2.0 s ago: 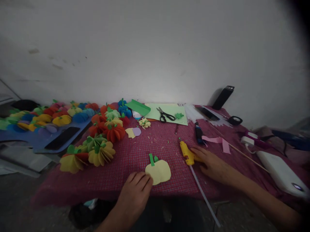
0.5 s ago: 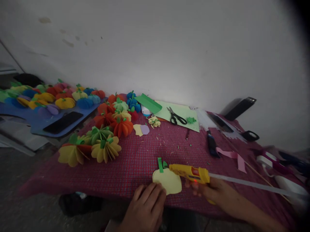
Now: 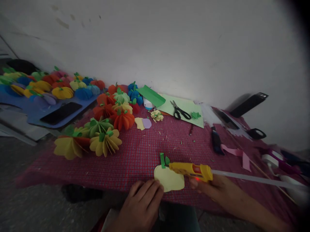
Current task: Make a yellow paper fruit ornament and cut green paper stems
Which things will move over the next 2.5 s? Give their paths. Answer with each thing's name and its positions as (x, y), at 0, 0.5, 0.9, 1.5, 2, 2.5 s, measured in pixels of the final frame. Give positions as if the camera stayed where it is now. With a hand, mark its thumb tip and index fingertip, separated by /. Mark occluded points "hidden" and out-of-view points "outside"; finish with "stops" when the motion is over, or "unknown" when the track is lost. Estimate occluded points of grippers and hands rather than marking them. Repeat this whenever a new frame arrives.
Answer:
right hand: (193, 182)/(188, 182) (189, 180)/(184, 179) (190, 179)/(183, 177) (194, 179)/(199, 187) (191, 178)/(190, 184) (194, 179)/(196, 186)

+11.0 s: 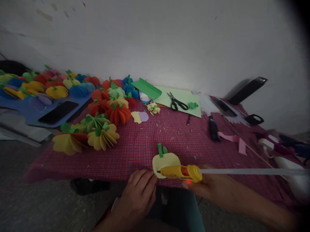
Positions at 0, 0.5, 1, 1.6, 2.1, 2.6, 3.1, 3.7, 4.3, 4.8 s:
yellow hot glue gun: (184, 173) (179, 165) (181, 168) (190, 157) (191, 159) (192, 158) (228, 176) (217, 147) (207, 148) (214, 153)
left hand: (152, 186)/(158, 177) (152, 187)/(158, 177) (152, 186)/(158, 177) (153, 185)/(158, 177) (152, 186)/(158, 177) (152, 186)/(159, 177) (152, 186)/(158, 178) (145, 181)/(148, 168) (147, 181)/(151, 167) (150, 183)/(155, 169)
right hand: (186, 183)/(184, 186) (181, 175)/(175, 172) (182, 178)/(176, 176) (189, 166)/(184, 167) (192, 168)/(193, 174) (191, 167)/(191, 173) (224, 191)/(213, 188) (225, 158)/(218, 144) (219, 160)/(212, 142) (190, 171)/(180, 158)

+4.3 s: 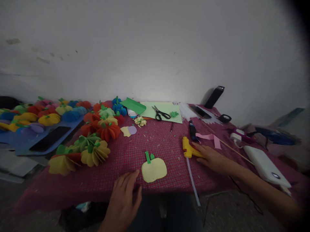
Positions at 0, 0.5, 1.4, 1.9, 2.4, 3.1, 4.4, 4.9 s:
left hand: (137, 187)/(139, 172) (140, 189)/(143, 174) (140, 188)/(141, 172) (140, 188)/(141, 172) (139, 188)/(143, 172) (144, 189)/(154, 180) (155, 207)/(157, 178) (147, 199)/(151, 178)
right hand: (199, 158)/(191, 143) (170, 169)/(163, 160) (161, 169)/(153, 165) (163, 172)/(153, 167) (165, 187)/(151, 169) (174, 195)/(154, 177) (156, 176)/(143, 169) (159, 177)/(144, 170)

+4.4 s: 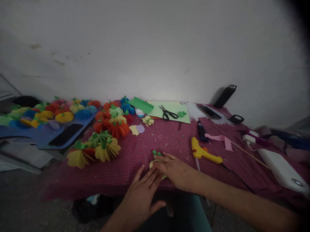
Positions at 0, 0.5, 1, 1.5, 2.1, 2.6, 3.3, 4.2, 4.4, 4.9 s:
yellow paper fruit with green stem: (160, 168) (160, 169) (162, 168) (162, 168) (162, 168) (168, 160) (178, 152) (181, 137) stops
left hand: (164, 204)/(166, 176) (157, 196)/(160, 176) (154, 188)/(162, 173) (156, 192)/(161, 174) (163, 201)/(165, 178) (160, 171)/(148, 150) (178, 152)/(174, 145) (179, 139)/(180, 134) (172, 131)/(182, 133) (172, 131)/(181, 131)
right hand: (165, 174)/(151, 167) (168, 175)/(153, 167) (176, 185)/(157, 177) (179, 158)/(174, 152) (166, 158)/(167, 161) (176, 159)/(176, 161) (190, 152)/(188, 142) (187, 140)/(184, 145) (189, 138)/(186, 144) (189, 138)/(184, 142)

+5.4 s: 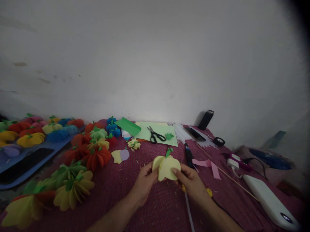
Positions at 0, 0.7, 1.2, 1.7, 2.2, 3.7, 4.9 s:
yellow paper fruit with green stem: (166, 168) (160, 169) (164, 165) (163, 165) (160, 169) (161, 169) (159, 163)
left hand: (163, 167)/(165, 161) (163, 170)/(162, 165) (149, 158)/(160, 157) (158, 169)/(151, 152) (161, 175)/(147, 152) (165, 174)/(164, 171) (161, 169)/(160, 167)
right hand: (172, 169)/(169, 172) (168, 172)/(168, 171) (173, 166)/(173, 168) (173, 165)/(172, 168) (173, 172)/(167, 174) (169, 167)/(170, 174) (165, 173)/(163, 172)

